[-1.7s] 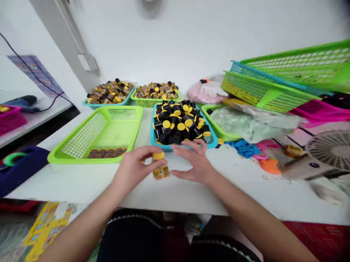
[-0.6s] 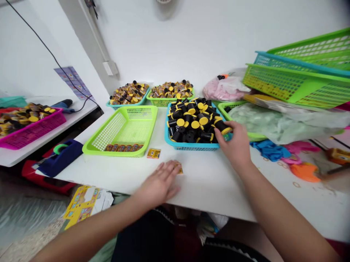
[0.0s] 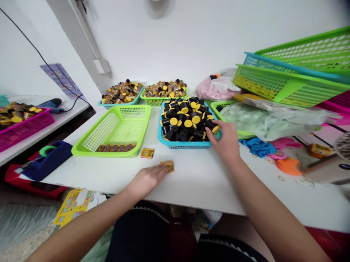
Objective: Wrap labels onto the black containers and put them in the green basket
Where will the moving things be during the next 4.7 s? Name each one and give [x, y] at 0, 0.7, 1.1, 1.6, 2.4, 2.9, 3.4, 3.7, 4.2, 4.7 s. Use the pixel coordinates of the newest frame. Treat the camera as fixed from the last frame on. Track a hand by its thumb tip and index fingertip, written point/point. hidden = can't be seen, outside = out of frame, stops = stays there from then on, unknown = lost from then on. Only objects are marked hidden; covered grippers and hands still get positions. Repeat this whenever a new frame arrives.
black container with yellow lid: [212, 127] [204, 134] [193, 143] [186, 154] [182, 148] [180, 149] [145, 131] [132, 136] [134, 138] [136, 141]
yellow printed label sleeve: [169, 166] [186, 139] [183, 144] [181, 155] [180, 151] [178, 152] [144, 134] [132, 137] [134, 139] [136, 141]
small stack of yellow labels: [166, 167] [169, 171] [169, 171] [169, 171] [169, 171] [169, 171] [169, 171] [169, 171] [169, 171] [168, 191]
left hand: [159, 176]/[169, 173] [185, 137]/[187, 139] [181, 143]/[186, 138] [189, 161]/[182, 144] [189, 157]/[178, 136] [188, 158]/[177, 137] [153, 135]/[147, 129] [136, 136]/[133, 133] [149, 143]/[155, 137] [164, 214]/[175, 203]
right hand: [207, 129]/[211, 121] [202, 139]/[206, 129] [196, 148]/[192, 136] [188, 159]/[183, 146] [183, 157]/[184, 145] [182, 157]/[181, 145] [199, 136]/[199, 127] [199, 135]/[199, 129] [204, 133]/[208, 124] [204, 133]/[206, 126]

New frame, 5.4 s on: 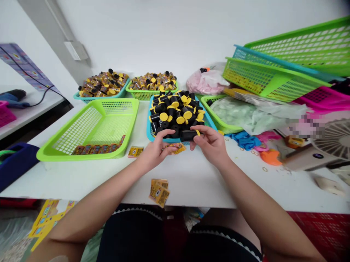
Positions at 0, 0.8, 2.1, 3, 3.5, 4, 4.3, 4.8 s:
black container with yellow lid: [189, 135] [183, 142] [176, 146] [171, 151] [183, 139] [182, 146] [175, 152] [170, 150]
yellow printed label sleeve: [178, 148] [174, 147] [165, 151] [167, 153] [178, 142] [177, 148] [173, 154] [170, 156]
left hand: [176, 147]/[173, 131] [177, 154]/[173, 131] [167, 138]/[169, 153] [180, 162]/[172, 135] unknown
right hand: [195, 137]/[192, 129] [189, 138]/[185, 138] [183, 150]/[181, 142] [172, 159]/[172, 149] [185, 146]/[185, 135] [184, 154]/[188, 141] [183, 151]/[180, 147] [177, 166]/[173, 147]

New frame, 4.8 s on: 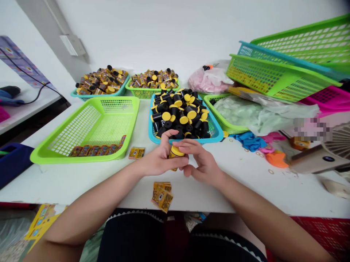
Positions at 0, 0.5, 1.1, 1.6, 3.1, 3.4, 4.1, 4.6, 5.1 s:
black container with yellow lid: [176, 155] [175, 158] [114, 126] hidden [116, 140] stops
black container with yellow lid: hidden hidden hidden hidden [201, 142] [194, 146] [179, 148] [176, 157] [172, 160]
yellow printed label sleeve: [174, 159] [142, 142] [116, 128] hidden hidden hidden hidden hidden hidden
yellow printed label sleeve: hidden hidden hidden hidden [185, 154] [183, 153] [176, 150] [175, 160] [139, 147]
left hand: [188, 161]/[182, 139] [191, 167]/[181, 146] [125, 129]/[123, 128] unknown
right hand: [182, 170]/[178, 150] [176, 167]/[175, 157] [191, 141]/[190, 130] [192, 134]/[192, 134] [204, 142]/[200, 134] [193, 148]/[187, 140] [178, 162]/[175, 143] [174, 168]/[173, 155] [175, 171]/[173, 160]

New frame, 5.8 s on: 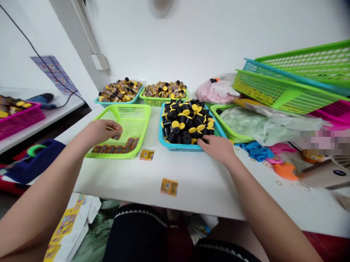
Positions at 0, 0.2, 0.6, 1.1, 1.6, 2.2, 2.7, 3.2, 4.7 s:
black container with yellow lid: [117, 134] [119, 137] [121, 139] [123, 142] stops
black container with yellow lid: hidden hidden [207, 135] [207, 138] [206, 137] [199, 146] [195, 148] [187, 153] [178, 156]
yellow printed label sleeve: hidden hidden hidden hidden hidden [187, 153] [186, 155] [181, 156] [177, 161]
small stack of yellow labels: [169, 187] [169, 187] [169, 187] [169, 195] [169, 194] [168, 191] stops
left hand: [121, 132]/[120, 131] [123, 137]/[122, 136] [143, 145]/[149, 135] [163, 220]/[174, 209] [160, 184]/[165, 192] [186, 150]/[188, 150] [185, 156]/[189, 151] [186, 160]/[183, 131] [190, 164]/[177, 135]
right hand: [198, 139]/[201, 144] [200, 140]/[202, 143] [203, 138]/[207, 131] [201, 141]/[203, 131] [201, 140]/[201, 128] [205, 142]/[199, 140] [195, 150]/[193, 144] [187, 155]/[189, 147] [179, 168]/[178, 153]

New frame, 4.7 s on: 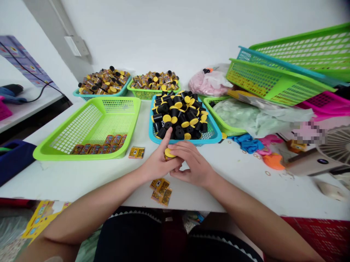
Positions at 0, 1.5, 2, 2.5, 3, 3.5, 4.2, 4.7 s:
black container with yellow lid: [170, 154] [99, 135] [100, 140] stops
black container with yellow lid: hidden hidden hidden hidden hidden hidden [185, 135] [194, 138]
yellow printed label sleeve: hidden hidden hidden hidden [158, 176] [172, 166] [172, 143] [178, 145]
small stack of yellow labels: [161, 191] [161, 191] [161, 185] [159, 172] [162, 170] stops
left hand: [183, 162]/[169, 130] [109, 136]/[107, 134] [160, 213]/[169, 199] [157, 185]/[166, 179] [157, 201]/[160, 182] [172, 170]/[180, 163] [173, 141]/[175, 135] [176, 146]/[183, 142]
right hand: [172, 166]/[170, 151] [178, 139]/[178, 134] [176, 141]/[177, 135] [168, 143]/[169, 130] [172, 142]/[168, 133] [178, 147]/[171, 137] [181, 141]/[174, 134] [194, 143]/[193, 131]

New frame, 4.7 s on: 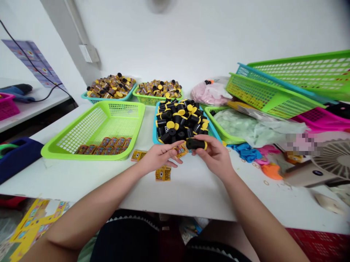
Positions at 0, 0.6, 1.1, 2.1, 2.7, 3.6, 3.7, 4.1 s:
black container with yellow lid: [196, 144] [178, 155] [173, 151] [109, 131] [98, 141] stops
black container with yellow lid: hidden hidden hidden hidden [199, 141] [192, 143] [195, 142] [198, 150]
yellow printed label sleeve: [181, 150] [175, 157] [171, 153] [108, 133] hidden hidden hidden hidden
left hand: [180, 151]/[185, 147] [183, 165]/[178, 131] [181, 155]/[160, 124] [123, 134]/[116, 131] [109, 137]/[104, 133] [165, 169]/[177, 165] [173, 154]/[180, 152] [176, 150]/[178, 147]
right hand: [197, 149]/[195, 138] [184, 160]/[183, 147] [177, 165]/[181, 145] [183, 141]/[185, 134] [194, 145]/[199, 134] [191, 148]/[192, 137] [193, 148]/[195, 137] [203, 154]/[198, 143]

